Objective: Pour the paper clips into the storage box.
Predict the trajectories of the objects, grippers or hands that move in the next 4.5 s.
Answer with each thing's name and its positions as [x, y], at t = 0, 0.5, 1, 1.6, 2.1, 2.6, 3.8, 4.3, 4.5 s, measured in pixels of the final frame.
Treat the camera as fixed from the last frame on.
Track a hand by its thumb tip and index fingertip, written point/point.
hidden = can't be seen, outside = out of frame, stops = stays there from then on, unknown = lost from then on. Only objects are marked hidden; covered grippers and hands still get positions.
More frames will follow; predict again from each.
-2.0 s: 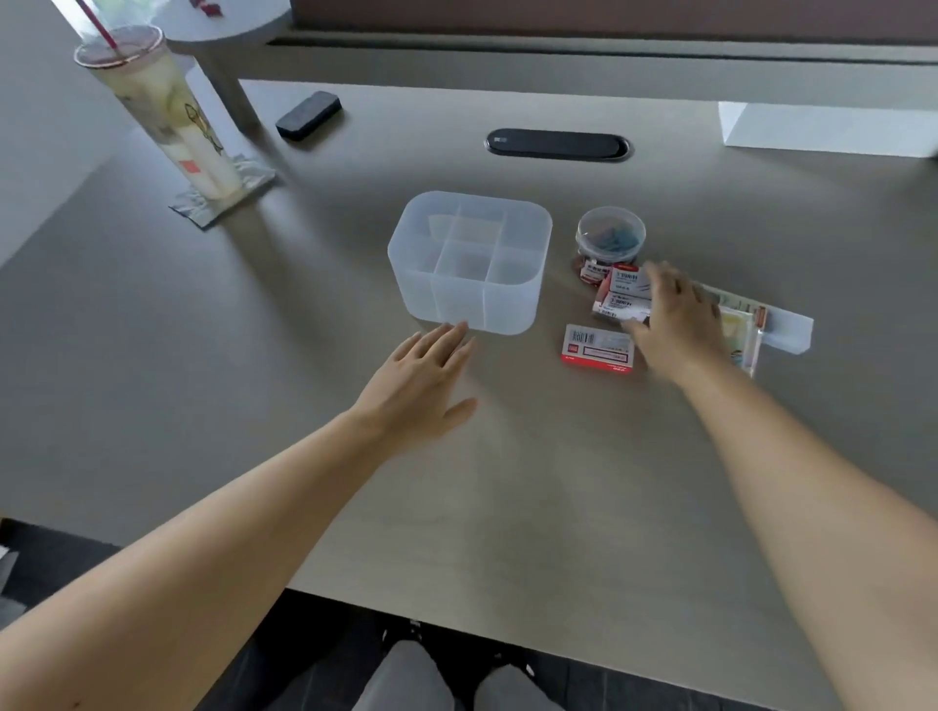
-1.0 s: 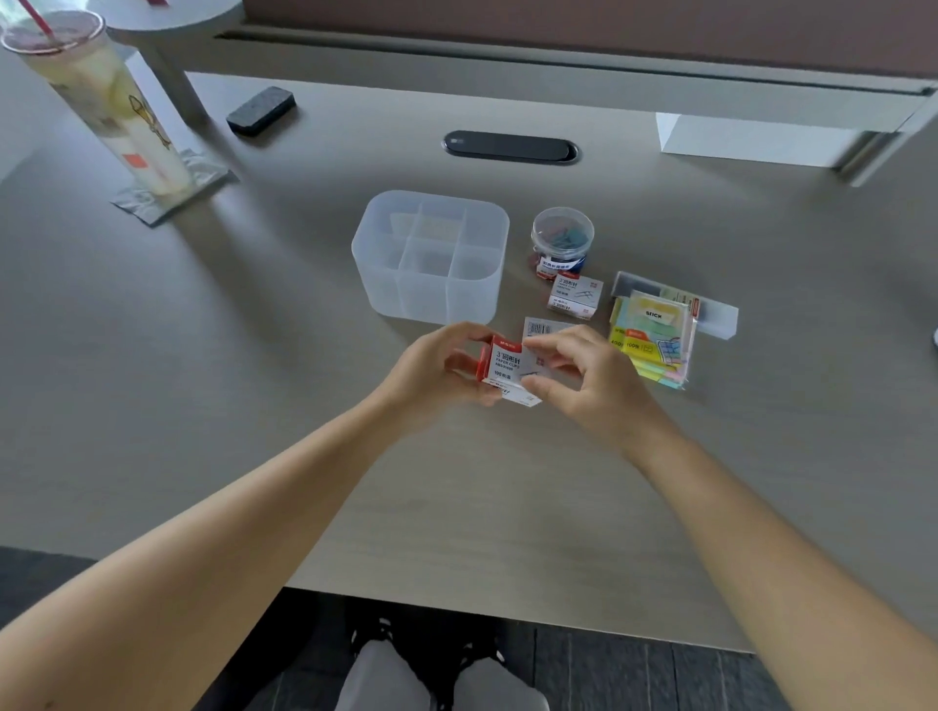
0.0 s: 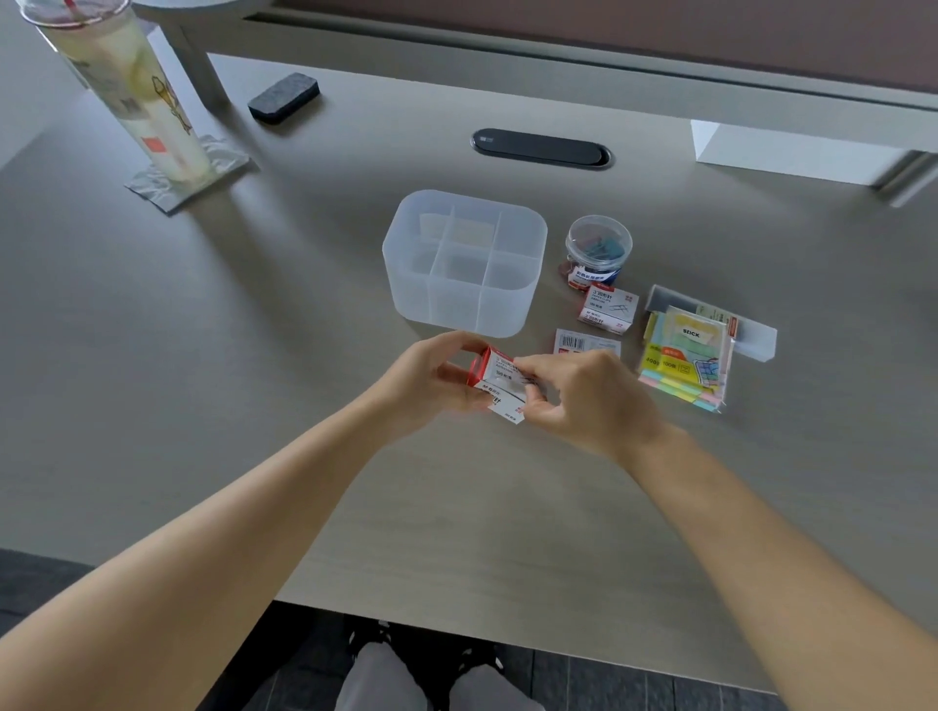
white and red paper clip box: [503, 384] [490, 372] [461, 333] [407, 215] [405, 235] [404, 211] [408, 238] stops
left hand: [485, 400]/[502, 357] [470, 395]/[480, 349] [442, 338]/[451, 312] [392, 221]/[399, 189] [386, 233]/[393, 207] [382, 216]/[386, 181] [382, 253]/[399, 203] [391, 250]/[414, 209] [395, 254]/[409, 216]
right hand: [526, 379]/[510, 369] [501, 369]/[508, 350] [500, 282]/[523, 285] [423, 210]/[428, 191] [391, 218]/[415, 223] [428, 222]/[412, 208] [416, 270]/[402, 267] stops

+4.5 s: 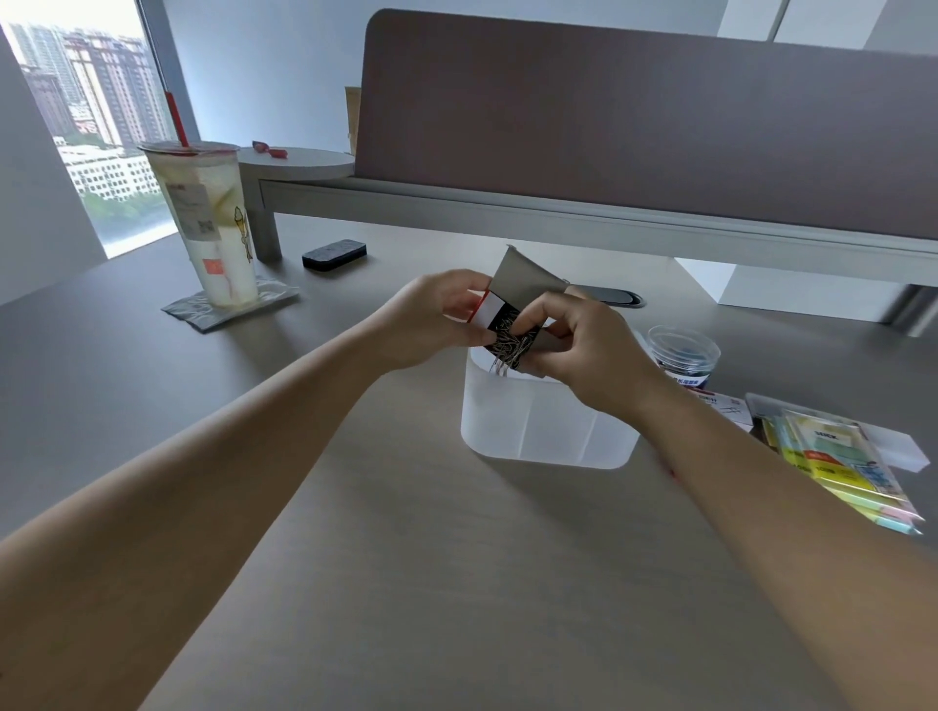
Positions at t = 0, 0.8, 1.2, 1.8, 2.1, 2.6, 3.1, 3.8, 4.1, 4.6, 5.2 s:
white and red paper clip box: [509, 325] [507, 321] [511, 325] [511, 328] [507, 327] [506, 327] [512, 328] [504, 324] [506, 322] [496, 322] [503, 307]
left hand: [484, 341]/[506, 297] [475, 328]/[508, 264] [472, 338]/[509, 283] [472, 337]/[506, 297] [471, 339]/[505, 304] [465, 336]/[506, 285] [470, 342]/[506, 293] [463, 339]/[495, 285] [467, 337]/[498, 283] [450, 339]/[478, 275] [468, 327]/[496, 269]
right hand: [509, 357]/[513, 335] [515, 348]/[500, 307] [521, 354]/[500, 312] [527, 354]/[499, 310] [528, 355]/[497, 306] [533, 355]/[498, 305] [548, 353]/[503, 304] [545, 350]/[499, 311] [547, 349]/[500, 312] [549, 340]/[493, 309] [542, 335]/[505, 279]

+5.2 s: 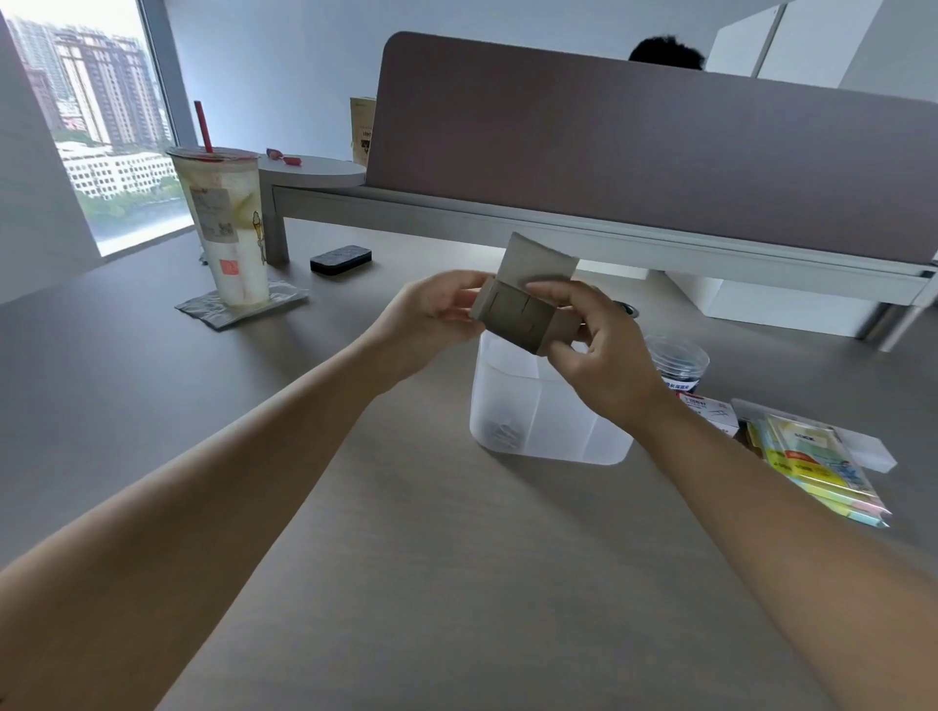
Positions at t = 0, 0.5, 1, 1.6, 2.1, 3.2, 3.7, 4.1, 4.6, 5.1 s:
white and red paper clip box: [520, 311] [494, 362] [373, 442] [364, 431] stops
translucent divided storage box: [553, 399] [553, 399] [553, 399] [586, 420] [601, 427] [631, 443] [630, 452] [635, 453] [631, 447] [635, 431]
left hand: [481, 330]/[508, 277] [481, 398]/[469, 355] [369, 458]/[342, 427] [499, 472]/[442, 352] [558, 454]/[521, 346] [603, 531]/[562, 362] [585, 525]/[560, 362] [581, 511]/[564, 363] [574, 498]/[557, 353] [574, 479]/[555, 347]
right hand: [550, 339]/[518, 286] [535, 359]/[513, 304] [569, 417]/[565, 370] [599, 459]/[591, 440] [621, 483]/[618, 474] [597, 529]/[569, 462] [600, 541]/[568, 462] [578, 570]/[567, 475] [601, 517]/[600, 494] [579, 460]/[579, 450]

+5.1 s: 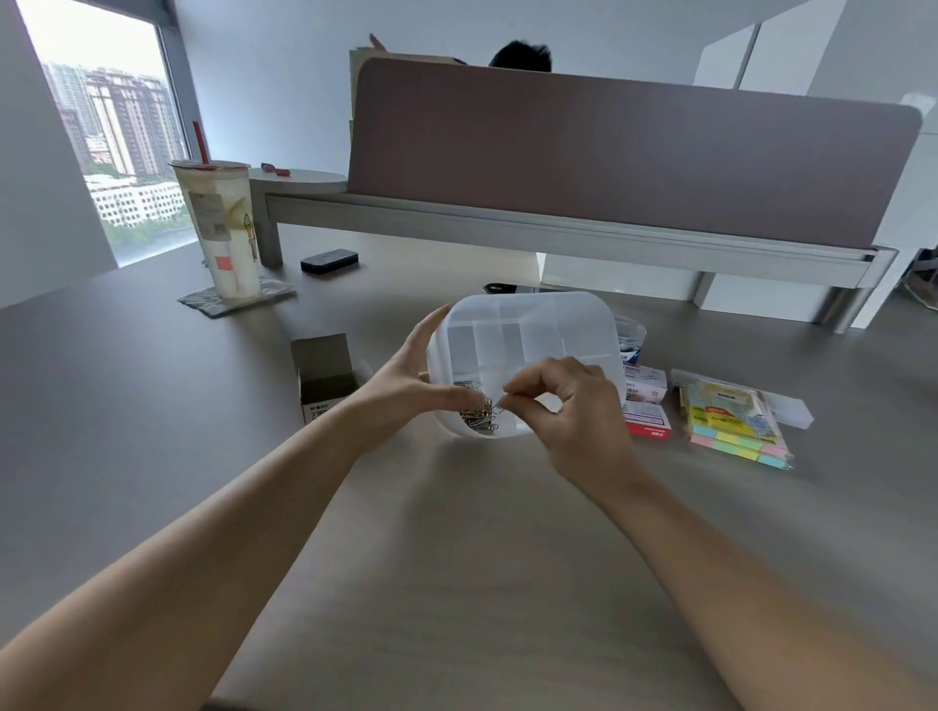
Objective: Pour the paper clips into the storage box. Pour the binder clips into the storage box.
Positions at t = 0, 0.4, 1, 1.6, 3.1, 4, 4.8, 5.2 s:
white and red paper clip box: [645, 383] [645, 383] [645, 383] [645, 383] [493, 423] [454, 431] [440, 379] [431, 344]
left hand: [486, 408]/[477, 305] [469, 354]/[476, 309] [486, 370]/[483, 339] [520, 508]/[497, 432] [484, 433]/[484, 399] [443, 440]/[449, 406] [431, 389]/[436, 356] [426, 362]/[432, 300]
right hand: [495, 397]/[496, 389] [506, 416]/[508, 376] [501, 402]/[495, 334] [620, 442]/[627, 415] [501, 419]/[507, 400] [482, 424]/[460, 408] [482, 334]/[455, 337] [447, 309]/[440, 307]

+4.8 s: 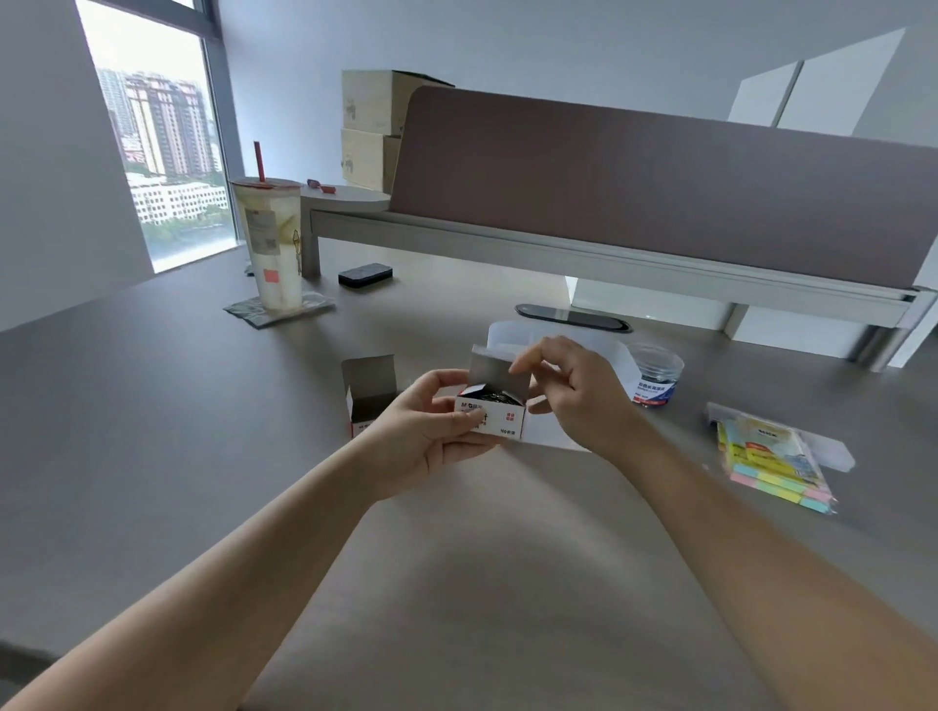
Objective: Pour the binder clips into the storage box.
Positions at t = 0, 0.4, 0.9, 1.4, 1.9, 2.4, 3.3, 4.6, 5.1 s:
white and red paper clip box: [491, 408] [483, 374] [498, 323] [513, 321] [518, 334] [531, 336] [534, 340] [529, 345] [529, 347]
left hand: [482, 416]/[487, 384] [477, 390]/[487, 330] [484, 343]/[498, 295] [503, 319]/[516, 292] [504, 337]/[517, 297] [513, 340]/[532, 302] [506, 350]/[526, 307] [495, 356]/[518, 323] [497, 347]/[516, 321]
right hand: [532, 364]/[511, 369] [500, 339]/[494, 336] [494, 290]/[509, 288] [526, 295]/[520, 292] [541, 316]/[526, 304] [557, 325]/[537, 301] [546, 343]/[537, 306] [545, 353]/[530, 317] [545, 357]/[526, 323]

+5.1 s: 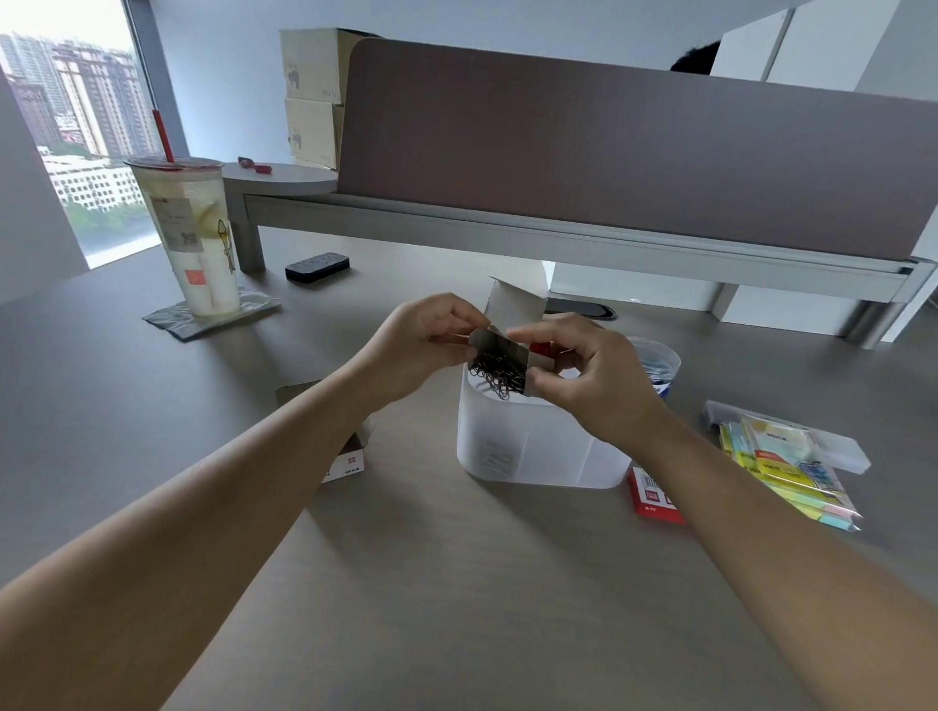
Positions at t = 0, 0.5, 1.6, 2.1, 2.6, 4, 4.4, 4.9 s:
white and red paper clip box: [506, 356] [506, 357] [508, 353] [502, 351] [504, 341] [357, 488] [369, 511] [353, 512]
flat red box with barcode: [655, 497] [655, 497] [655, 497] [655, 497] [655, 497] [655, 497] [634, 522] [527, 534]
left hand: [468, 358]/[488, 326] [469, 355]/[481, 334] [474, 353]/[487, 329] [467, 364]/[482, 332] [466, 352]/[483, 318] [359, 503]/[330, 445] [395, 520]/[363, 436] [504, 569]/[502, 513]
right hand: [526, 371]/[501, 330] [522, 378]/[492, 336] [509, 395]/[491, 342] [511, 396]/[489, 344] [511, 380]/[493, 319] [627, 518]/[646, 455] [622, 537]/[629, 480] [510, 558]/[522, 476]

